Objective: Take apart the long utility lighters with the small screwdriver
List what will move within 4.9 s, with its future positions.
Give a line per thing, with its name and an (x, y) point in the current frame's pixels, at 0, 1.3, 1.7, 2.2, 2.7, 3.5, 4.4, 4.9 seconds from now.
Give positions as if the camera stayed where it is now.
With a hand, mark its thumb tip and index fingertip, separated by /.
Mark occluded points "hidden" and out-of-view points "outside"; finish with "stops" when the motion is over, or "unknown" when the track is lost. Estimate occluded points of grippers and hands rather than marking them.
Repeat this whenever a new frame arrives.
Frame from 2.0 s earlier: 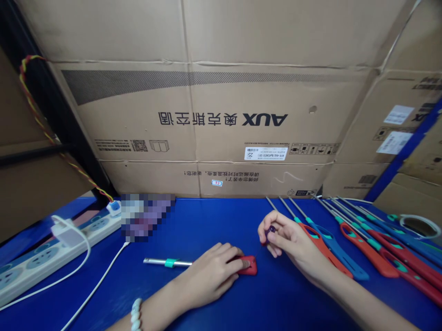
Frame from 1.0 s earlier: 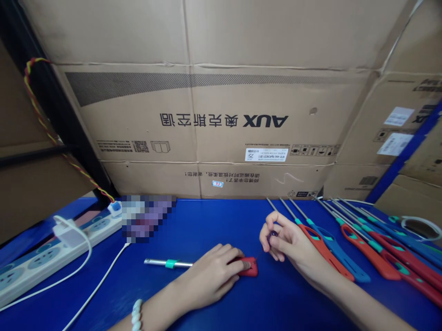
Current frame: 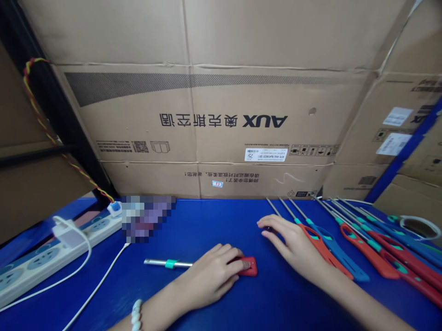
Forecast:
right hand: (266, 231)/(260, 231) (254, 262)/(254, 269) (252, 260)/(251, 263) (253, 259)/(251, 263) (254, 258)/(249, 258) (254, 257)/(250, 256) (263, 236)/(257, 237) (258, 244)/(258, 248)

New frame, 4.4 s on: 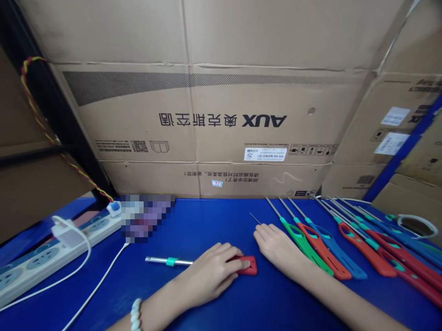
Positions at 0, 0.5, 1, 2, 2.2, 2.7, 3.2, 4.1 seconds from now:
metal lighter nozzle with green collar and wires: (171, 261) (171, 262) (172, 260) (179, 264) (181, 264) (181, 264) (185, 258) (184, 259)
left hand: (235, 273)/(249, 270) (235, 274)/(251, 269) (231, 258)/(232, 261) (227, 281)/(225, 286) (229, 282)/(226, 286) (226, 280)/(226, 285) (224, 278)/(225, 281) (222, 277)/(225, 282)
right hand: (262, 235)/(256, 237) (257, 243)/(257, 247) (249, 273)/(249, 260) (244, 282)/(242, 269) (245, 282)/(244, 268) (247, 285)/(244, 269) (248, 283)/(250, 273) (247, 283)/(249, 273)

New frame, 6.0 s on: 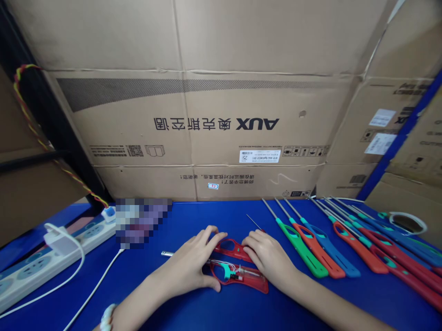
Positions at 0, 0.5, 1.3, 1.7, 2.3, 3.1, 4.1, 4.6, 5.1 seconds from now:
green plastic lighter trigger: (226, 269) (226, 269) (228, 274) (227, 273) (221, 300) (225, 296) stops
clear lighter fuel tank: (251, 274) (244, 270) (242, 270) (241, 270) (241, 268) (242, 268) (242, 268) (242, 265) (242, 264)
metal lighter nozzle with green collar and wires: (169, 254) (160, 259) (164, 272) (163, 271) (159, 270) (175, 269) stops
left hand: (220, 293)/(228, 236) (209, 278)/(217, 254) (225, 270)/(225, 274) (219, 261)/(223, 270) (214, 289)/(224, 300) (226, 271)/(229, 276) (223, 267)/(230, 269) (223, 271)/(230, 268) (222, 265)/(228, 270)
right hand: (246, 247)/(243, 250) (243, 273)/(242, 268) (245, 271)/(244, 270) (243, 267)/(244, 270) (244, 266)/(246, 269) (246, 266)/(245, 269) stops

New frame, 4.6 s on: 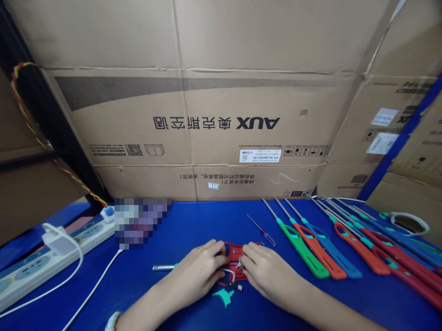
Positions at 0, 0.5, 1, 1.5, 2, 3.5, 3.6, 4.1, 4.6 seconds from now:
clear lighter fuel tank: (242, 266) (242, 265) (243, 272) (241, 266) (244, 261) (246, 257) (262, 228) (241, 263) (241, 265)
metal lighter nozzle with green collar and wires: (173, 267) (175, 268) (175, 270) (175, 270) (160, 275) (160, 277) (150, 280) (170, 274) (171, 274)
left hand: (223, 272)/(230, 269) (222, 265)/(228, 270) (227, 270)/(233, 273) (227, 267)/(226, 276) (227, 259)/(227, 267) (227, 262)/(225, 277) (225, 258)/(220, 275) (236, 267)/(233, 273) (236, 263)/(235, 279)
right hand: (246, 268)/(244, 269) (248, 268)/(244, 268) (249, 269)/(241, 269) (243, 267)/(242, 272) (242, 265)/(244, 271) (250, 250)/(253, 259) (259, 231)/(261, 240) (245, 260)/(245, 269) (246, 262)/(245, 271)

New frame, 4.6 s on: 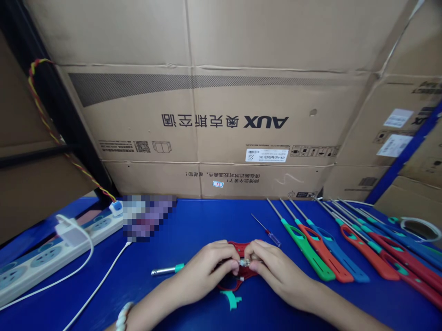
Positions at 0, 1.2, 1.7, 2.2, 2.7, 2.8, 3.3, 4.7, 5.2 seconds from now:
red utility lighter body: (239, 274) (238, 277) (238, 277) (238, 277) (246, 268) (245, 268) (245, 269) stops
clear lighter fuel tank: (246, 263) (244, 269) (244, 268) (264, 232) (258, 232) (258, 232) (274, 235) (268, 238) (265, 243)
metal lighter nozzle with green collar and wires: (178, 268) (180, 268) (179, 268) (179, 268) (180, 268) (179, 268) (179, 268) (167, 269) (168, 269)
left hand: (242, 260)/(240, 277) (239, 270)/(232, 283) (243, 267)/(233, 283) (240, 255)/(230, 276) (236, 262)/(239, 273) (236, 262)/(239, 273) (234, 262)/(237, 272) (227, 246)/(232, 250) (227, 245)/(232, 249)
right hand: (251, 261)/(250, 269) (246, 271)/(245, 279) (246, 271)/(242, 281) (261, 239)/(264, 251) (260, 236)/(257, 241) (262, 234)/(256, 238) (263, 232)/(266, 237) (273, 238)/(271, 244) (273, 239)/(268, 244)

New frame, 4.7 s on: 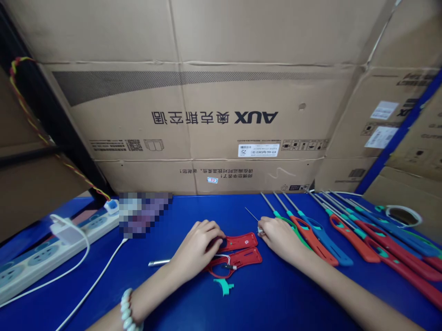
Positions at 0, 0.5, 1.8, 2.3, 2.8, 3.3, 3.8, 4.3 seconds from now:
red utility lighter body: (235, 260) (235, 260) (235, 260) (233, 263) (230, 259) (232, 247) stops
red lighter casing half: (233, 243) (233, 243) (233, 243) (233, 243) (229, 242) (230, 235) stops
clear lighter fuel tank: (261, 230) (258, 235) (258, 237) (259, 239) (252, 256) (251, 251) (251, 249) (257, 235)
metal lighter nozzle with green collar and wires: (163, 262) (163, 262) (193, 259) (196, 257) (199, 254) (200, 255) (179, 272) (179, 272)
left hand: (221, 239)/(226, 242) (220, 238)/(225, 242) (200, 246)/(203, 245) (189, 260)/(197, 258) (192, 254)/(197, 255) (196, 256)/(199, 258) (204, 250)/(205, 255) (206, 235)/(208, 244)
right hand: (266, 230)/(263, 236) (266, 231)/(261, 236) (254, 241)/(242, 233) (252, 254)/(242, 240) (246, 260)/(250, 260) (246, 252)/(250, 254) (245, 248)/(248, 253) (259, 233)/(250, 237)

